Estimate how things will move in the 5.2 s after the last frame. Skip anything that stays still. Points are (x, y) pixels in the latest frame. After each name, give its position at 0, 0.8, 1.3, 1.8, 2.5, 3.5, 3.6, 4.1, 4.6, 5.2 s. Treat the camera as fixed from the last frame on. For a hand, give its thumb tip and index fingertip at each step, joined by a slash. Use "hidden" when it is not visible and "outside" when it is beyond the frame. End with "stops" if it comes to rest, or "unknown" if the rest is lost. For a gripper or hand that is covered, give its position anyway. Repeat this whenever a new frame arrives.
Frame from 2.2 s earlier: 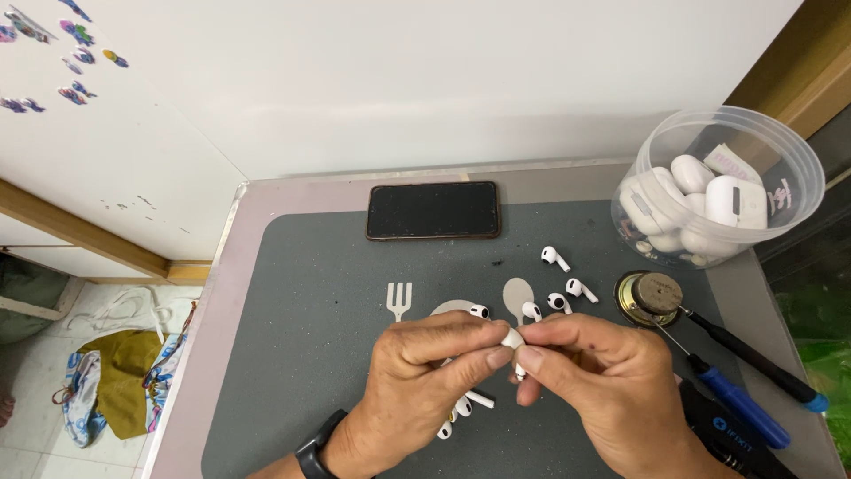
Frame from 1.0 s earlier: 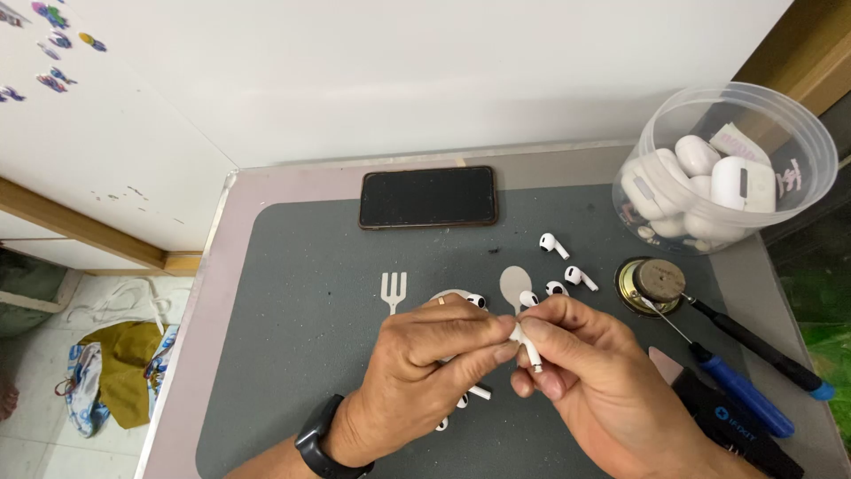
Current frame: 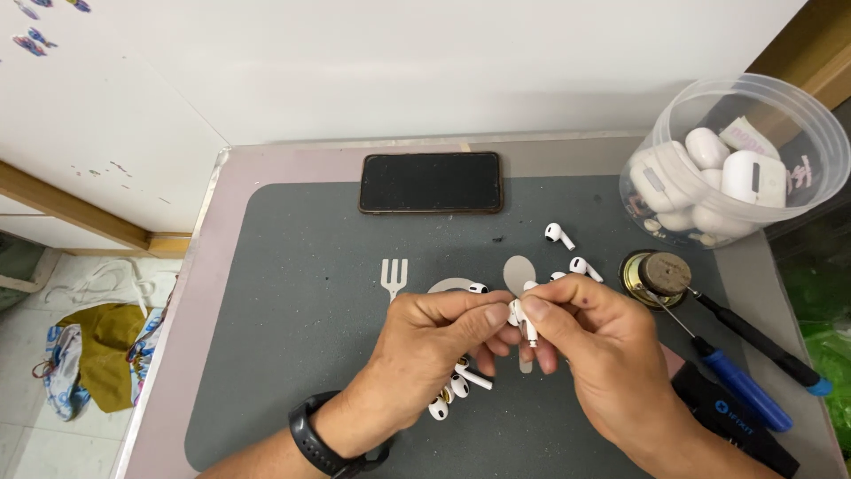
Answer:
white earbud with loose stem tip: (523, 321) (517, 327) (516, 328) (510, 336) (512, 338) (514, 345) (513, 346) (517, 348) (515, 334) (511, 339)
left hand: (503, 310)/(520, 311) (498, 320)/(512, 304) (502, 335)/(510, 314) (497, 341)/(511, 318) (496, 336)/(509, 310) (499, 354)/(512, 333) (502, 352)/(516, 337) (506, 357)/(518, 340) (499, 335)/(510, 310) (507, 321)/(513, 323)
right hand: (529, 305)/(525, 311) (526, 319)/(519, 316) (527, 323)/(518, 314) (525, 337)/(517, 326) (526, 338)/(515, 327) (526, 338)/(517, 330) (525, 338)/(519, 334) (529, 336)/(523, 334) (517, 322)/(518, 304) (521, 318)/(525, 313)

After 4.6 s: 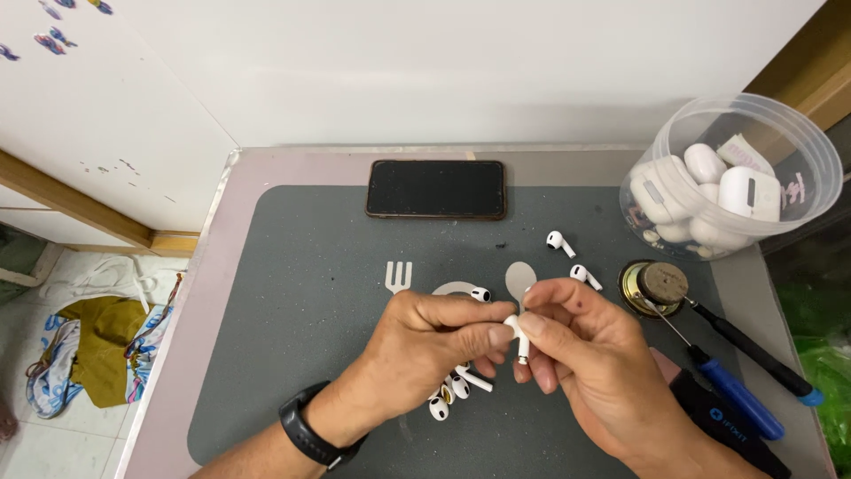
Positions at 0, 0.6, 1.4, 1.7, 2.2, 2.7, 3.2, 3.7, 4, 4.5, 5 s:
left hand: (503, 336)/(514, 312) (512, 322)/(517, 325) (506, 312)/(501, 330) (502, 340)/(513, 311) (514, 351)/(517, 327) (510, 347)/(517, 317) (501, 343)/(512, 313) (501, 365)/(507, 326) (499, 367)/(508, 330) (503, 365)/(511, 330) (503, 358)/(505, 329)
right hand: (520, 324)/(521, 307) (523, 321)/(527, 316) (508, 337)/(510, 335) (511, 329)/(521, 354) (520, 332)/(528, 372) (524, 328)/(524, 370) (525, 326)/(518, 347) (517, 346)/(520, 358) (518, 342)/(520, 375) (519, 340)/(534, 382) (520, 338)/(518, 374)

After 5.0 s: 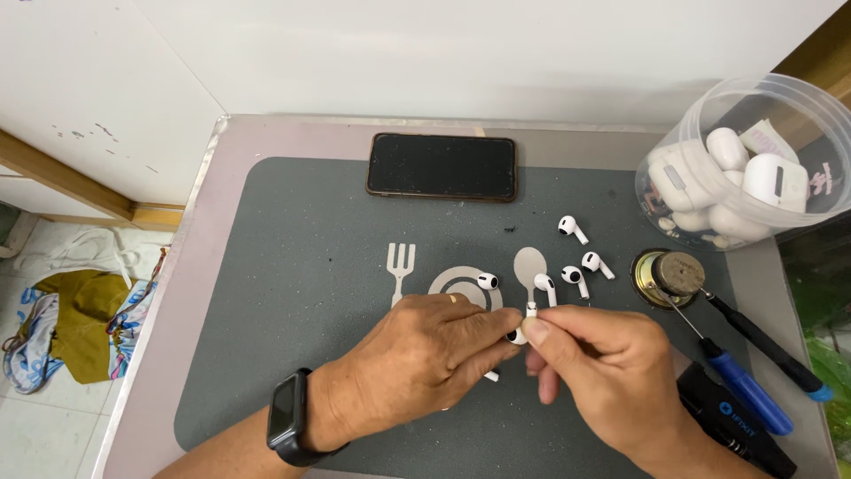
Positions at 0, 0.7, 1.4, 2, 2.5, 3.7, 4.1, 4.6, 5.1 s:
white earbud with loose stem tip: (524, 327) (524, 310) (523, 306) (523, 310) (519, 309) (517, 315) (518, 321) (518, 316) (524, 313)
left hand: (513, 346)/(516, 317) (526, 329)/(533, 297) (518, 325)/(526, 288) (518, 327)/(519, 301) (514, 324)/(517, 300) (517, 330)/(522, 305) (514, 336)/(530, 306) (513, 334)/(524, 304) (512, 304)/(526, 291)
right hand: (530, 325)/(525, 362) (547, 311)/(520, 308) (529, 329)/(512, 307) (531, 333)/(520, 313) (530, 329)/(517, 317) (530, 335)/(520, 317) (528, 337)/(517, 325) (529, 331)/(518, 331) (530, 315)/(520, 331)

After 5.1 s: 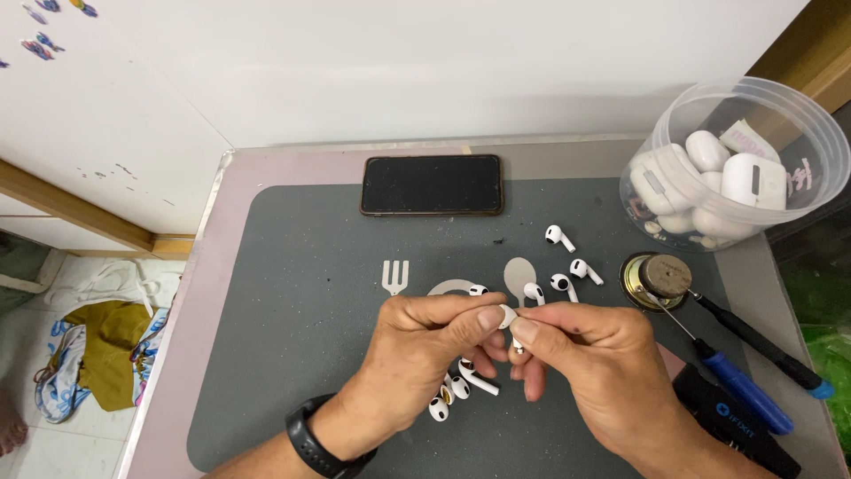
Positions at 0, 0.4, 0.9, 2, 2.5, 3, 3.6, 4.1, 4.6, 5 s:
white earbud with loose stem tip: (511, 325) (514, 326) (507, 320) (518, 226) (513, 240) stops
white long-stem earbud: (475, 378) (475, 378) (475, 378) (475, 378) (475, 378) (475, 378) (475, 378) (427, 354) (470, 339) (469, 335)
left hand: (494, 317)/(509, 304) (502, 319)/(514, 302) (506, 325)/(522, 295) (521, 224)/(530, 221) (384, 263)/(399, 252) (359, 274)/(378, 265) (406, 332)/(415, 327) (416, 387)/(425, 312) (464, 340)/(467, 309) (454, 340)/(464, 316)

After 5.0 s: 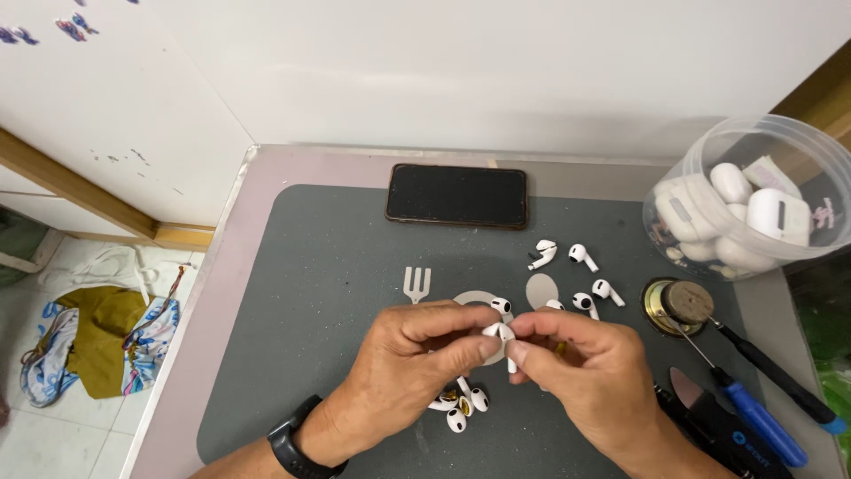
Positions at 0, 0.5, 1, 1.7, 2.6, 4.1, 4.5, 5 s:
white long-stem earbud: (504, 341) (502, 349) (502, 356) (514, 384) (511, 346) (495, 359) (564, 303) (590, 307)
left hand: (494, 344)/(503, 322) (491, 357)/(499, 336) (490, 352)/(501, 335) (496, 383)/(507, 355) (494, 339)/(504, 323) (486, 358)/(492, 350) (468, 346)/(473, 317) (414, 314)/(424, 292)
right hand: (511, 350)/(506, 332) (506, 355)/(498, 335) (505, 364)/(501, 345) (512, 375)/(497, 372) (520, 348)/(503, 345) (498, 364)/(492, 347) (575, 306)/(565, 298) (568, 318)/(565, 308)

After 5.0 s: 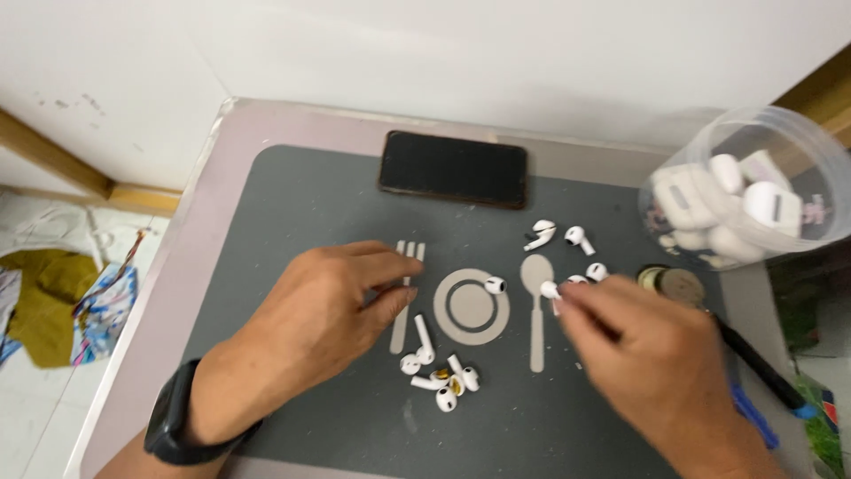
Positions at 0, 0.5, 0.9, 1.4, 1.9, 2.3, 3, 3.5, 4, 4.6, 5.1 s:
white long-stem earbud: (586, 293) (607, 298) stops
white long-stem earbud with split shell: (422, 350) (430, 350) (432, 338) (477, 305) (515, 326) (513, 331) (508, 334) (512, 339) (513, 346) (509, 359) (510, 363)
white earbud with black vent: (467, 377) (470, 372) (495, 374) stops
left hand: (407, 292)/(418, 269) (420, 328)/(414, 344) (422, 331)/(402, 335) (467, 315)/(458, 320) (504, 330)/(495, 315) (487, 317)/(504, 303) (477, 307)/(504, 298) (502, 351)/(518, 324) (509, 351)/(511, 338) (504, 372)/(513, 338) (498, 375)/(517, 347)
right hand: (564, 302)/(562, 292) (479, 386)/(459, 359) (507, 390)/(484, 362) (501, 350)/(510, 378) (529, 334)/(503, 322) (518, 350)/(508, 316) (525, 346)/(504, 334) (528, 346)/(507, 329) (521, 353)/(498, 345) (518, 358)/(504, 369) (518, 368)/(504, 365)

